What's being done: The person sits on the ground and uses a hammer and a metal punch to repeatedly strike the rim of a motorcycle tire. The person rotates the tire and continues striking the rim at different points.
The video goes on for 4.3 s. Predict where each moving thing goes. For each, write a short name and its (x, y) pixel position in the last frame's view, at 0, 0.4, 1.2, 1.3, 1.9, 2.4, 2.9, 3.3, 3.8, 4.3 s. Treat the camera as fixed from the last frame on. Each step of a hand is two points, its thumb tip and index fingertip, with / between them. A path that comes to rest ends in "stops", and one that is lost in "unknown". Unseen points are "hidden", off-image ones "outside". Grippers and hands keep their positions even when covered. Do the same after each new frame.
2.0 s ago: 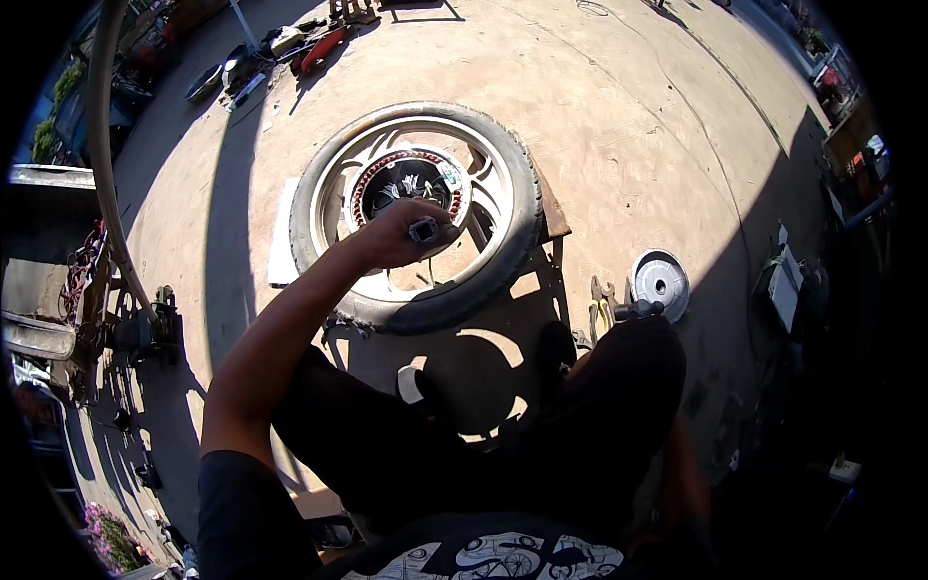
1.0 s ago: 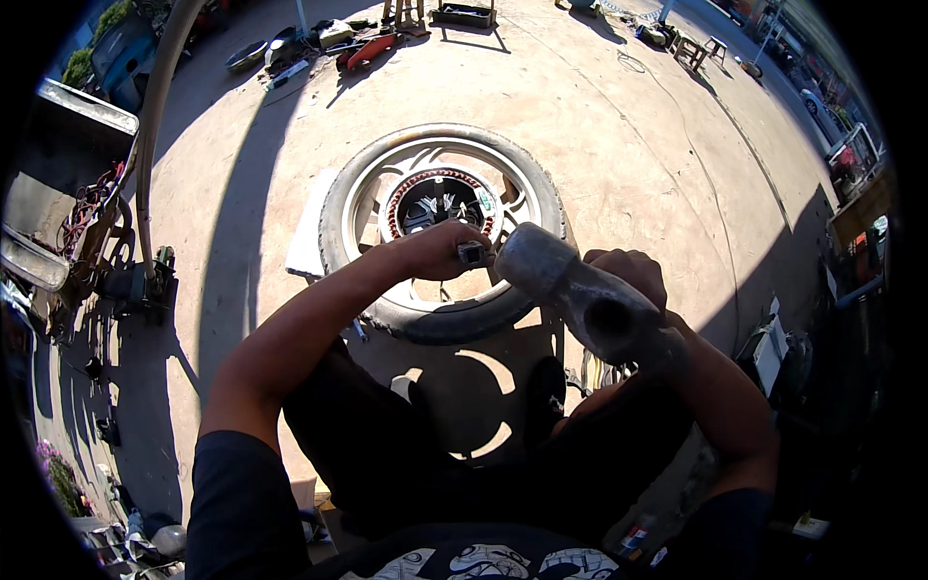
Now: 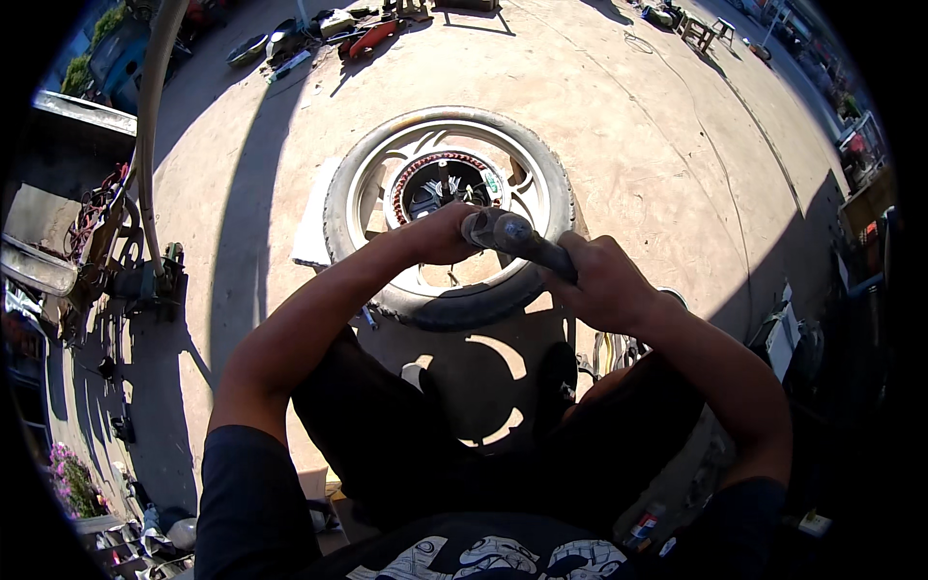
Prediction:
ball-peen hammer with metal handle: (539, 249) (603, 211) (556, 169) (552, 165) (492, 155) (430, 70) (407, 57) (408, 27) (440, 7) (425, 16)
long metal punch with socket end: (467, 228) (446, 189) (401, 107) (405, 112) (399, 123) stops
left hand: (494, 252)/(502, 240) (485, 189)/(478, 203) (418, 70)/(414, 89) (422, 73)/(418, 91) (410, 89)/(407, 104) stops
right hand: (555, 281)/(574, 268) (592, 247)/(607, 253) (537, 188)/(548, 196) (534, 184)/(544, 192) (482, 166)/(490, 174) (419, 66)/(429, 78) (389, 50)/(401, 62) (382, 17)/(395, 29) outside/(432, 7) (390, 6)/(398, 21)

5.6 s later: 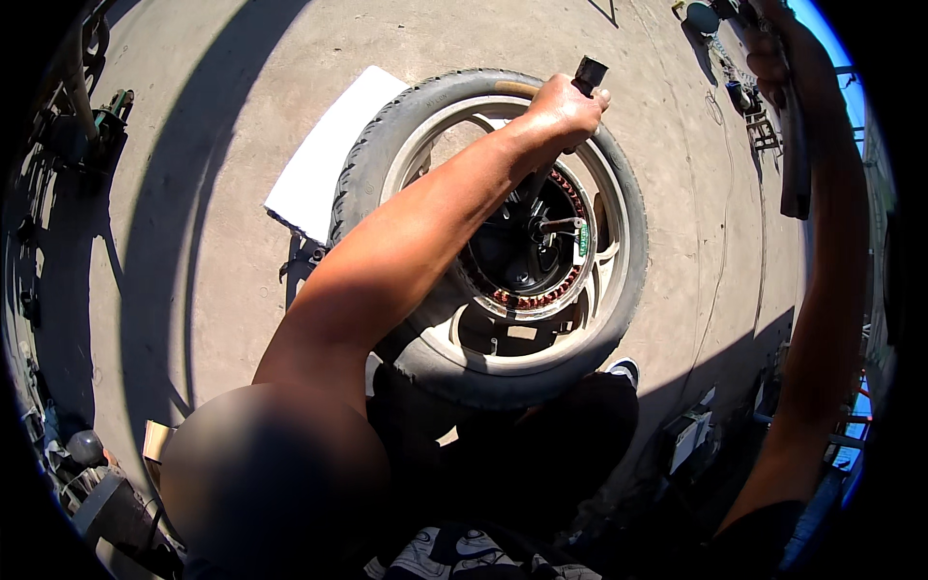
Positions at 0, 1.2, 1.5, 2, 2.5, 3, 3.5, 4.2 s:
ball-peen hammer with metal handle: (782, 72) (667, 105) (647, 120) (687, 77) (755, 217) (745, 484) (673, 579) hidden
long metal punch with socket end: (563, 133) (532, 149) (532, 149) (524, 140) (491, 168) (422, 295) (457, 341) (438, 362)
left hand: (609, 99)/(592, 121) (569, 109)/(552, 133) (574, 121)/(559, 135) (555, 105)/(540, 119) (551, 129)/(533, 156) (492, 286)/(473, 308) (516, 328)/(508, 342) (506, 363)/(500, 364)
right hand: (741, 12)/(739, 48) (622, 53)/(643, 100) (642, 68)/(660, 115) (659, 43)/(671, 94) (762, 175)/(731, 221) (761, 496)/(722, 479) outside/(655, 578) outside

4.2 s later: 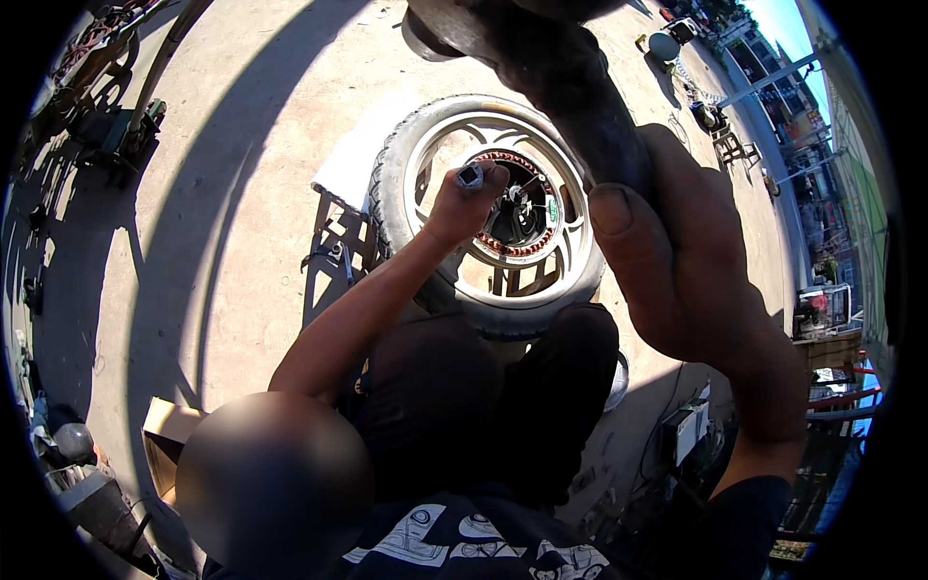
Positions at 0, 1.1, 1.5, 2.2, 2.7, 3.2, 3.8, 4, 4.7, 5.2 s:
ball-peen hammer with metal handle: (602, 130) (512, 211) (573, 177) (543, 157) (587, 151) (593, 193) (787, 212) (773, 231) (746, 251) (736, 246)
long metal punch with socket end: (471, 186) (479, 199) (489, 189) (491, 193) (490, 186) (508, 185) (617, 149) (679, 129) (667, 168) (652, 177)
left hand: (510, 177)/(507, 187) (516, 184)/(512, 188) (515, 180)/(517, 181) (521, 183)/(520, 188) (520, 181)/(524, 185) (541, 177)/(542, 182) (637, 120)/(621, 152) (704, 110)/(683, 131) (692, 159)/(679, 168) (676, 174)/(664, 179)
right hand: (573, 212)/(599, 214) (536, 245)/(572, 244) (551, 226)/(578, 215) (555, 206)/(587, 212) (575, 215)/(601, 212) (601, 221)/(621, 227) (791, 218)/(763, 236) (779, 233)/(756, 246) (750, 251)/(736, 261) (741, 243)/(727, 254)

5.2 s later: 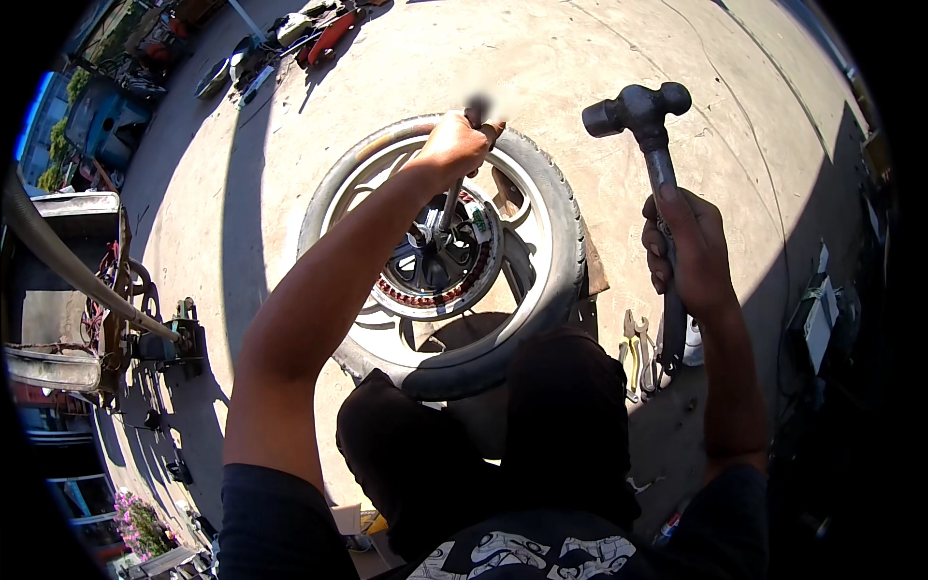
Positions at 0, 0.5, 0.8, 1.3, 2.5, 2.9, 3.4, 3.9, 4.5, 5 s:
ball-peen hammer with metal handle: (664, 191) (572, 110) (576, 46) (518, 101) (524, 84) (510, 86) (691, 290) (517, 568) (441, 539) (378, 493)
long metal punch with socket end: (460, 167) (452, 164) (443, 164) (437, 170) (429, 170) (417, 176) (316, 293) (359, 443) (344, 405) (335, 394)
left hand: (504, 119)/(485, 148) (495, 117)/(479, 146) (490, 119)/(472, 148) (480, 127)/(464, 152) (469, 125)/(458, 150) (455, 129)/(445, 152) (364, 280)/(372, 299) (384, 472)/(381, 470) (370, 430)/(368, 426) (360, 412)/(359, 407)
right hand: (667, 184)/(651, 219) (558, 70)/(569, 119) (542, 12)/(561, 53) (507, 76)/(533, 111) (495, 58)/(525, 97) (480, 66)/(514, 108) (693, 266)/(661, 304) outside/(516, 561) (433, 559)/(451, 550) (397, 528)/(397, 509)

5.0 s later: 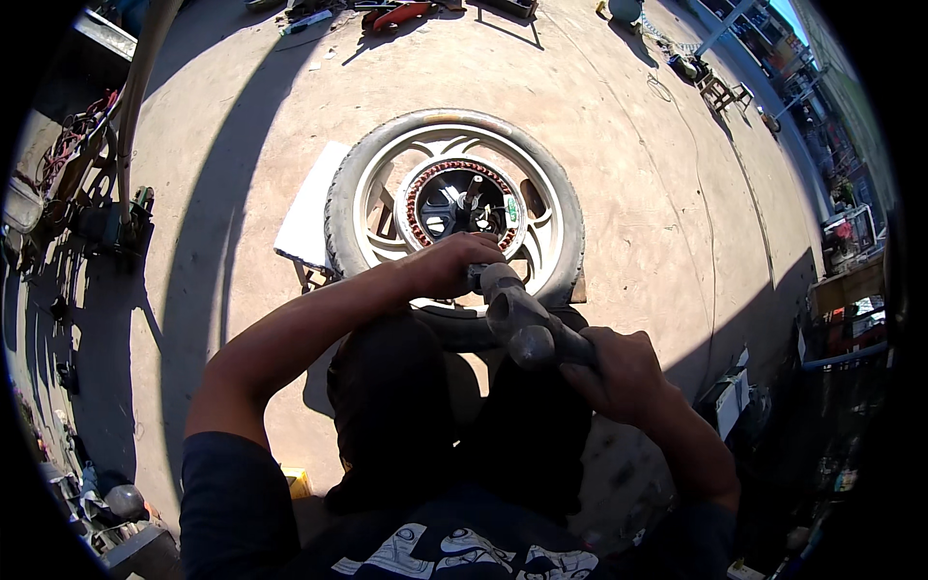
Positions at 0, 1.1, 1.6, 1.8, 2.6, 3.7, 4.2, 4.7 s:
ball-peen hammer with metal handle: (558, 336) (549, 333) (550, 309) (630, 310) (592, 245) (470, 108) (413, 5) (431, 27)
long metal punch with socket end: (473, 265) (475, 269) (474, 250) (474, 264) (385, 142) (385, 137) (398, 134) (398, 130)
left hand: (492, 288)/(503, 279) (495, 294)/(507, 285) (500, 284)/(511, 272) (496, 282)/(504, 274) (420, 131)/(418, 151) (393, 96)/(402, 118) (404, 90)/(413, 116) (410, 90)/(418, 114)
right hand: (564, 380)/(585, 344) (565, 378)/(587, 353) (566, 345)/(588, 332) (584, 362)/(600, 361) (589, 262)/(582, 290) (465, 105)/(475, 143) outside/(369, 5) (378, 25)/(390, 26)

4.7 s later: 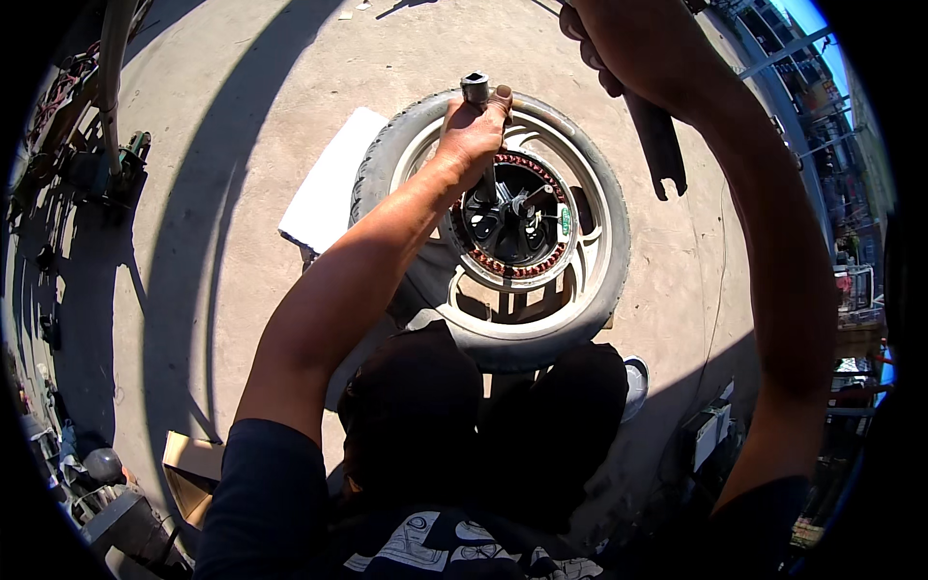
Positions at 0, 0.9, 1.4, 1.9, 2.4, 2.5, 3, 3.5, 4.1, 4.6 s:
ball-peen hammer with metal handle: (621, 36) (612, 75) (602, 92) (725, 91) (714, 109) (708, 106) (729, 98) (700, 95) (745, 115) (734, 119)
long metal punch with socket end: (483, 136) (517, 146) (515, 149) (551, 117) (579, 128) (580, 128) (586, 128) (583, 128) (592, 137) (601, 138)
left hand: (512, 89)/(511, 121) (538, 94)/(535, 132) (554, 103)/(539, 136) (584, 67)/(575, 93) (612, 94)/(603, 110) (614, 99)/(604, 115) (621, 105)/(610, 120) (617, 108)/(607, 123) (627, 112)/(615, 127) (631, 110)/(615, 125)
right hand: outside/(550, 4) (573, 28)/(589, 44) (565, 66)/(597, 93) (716, 55)/(704, 83) (706, 84)/(699, 106) (700, 81)/(691, 102) (720, 44)/(717, 64) (691, 58)/(697, 80) (725, 48)/(724, 69) (718, 72)/(715, 92)

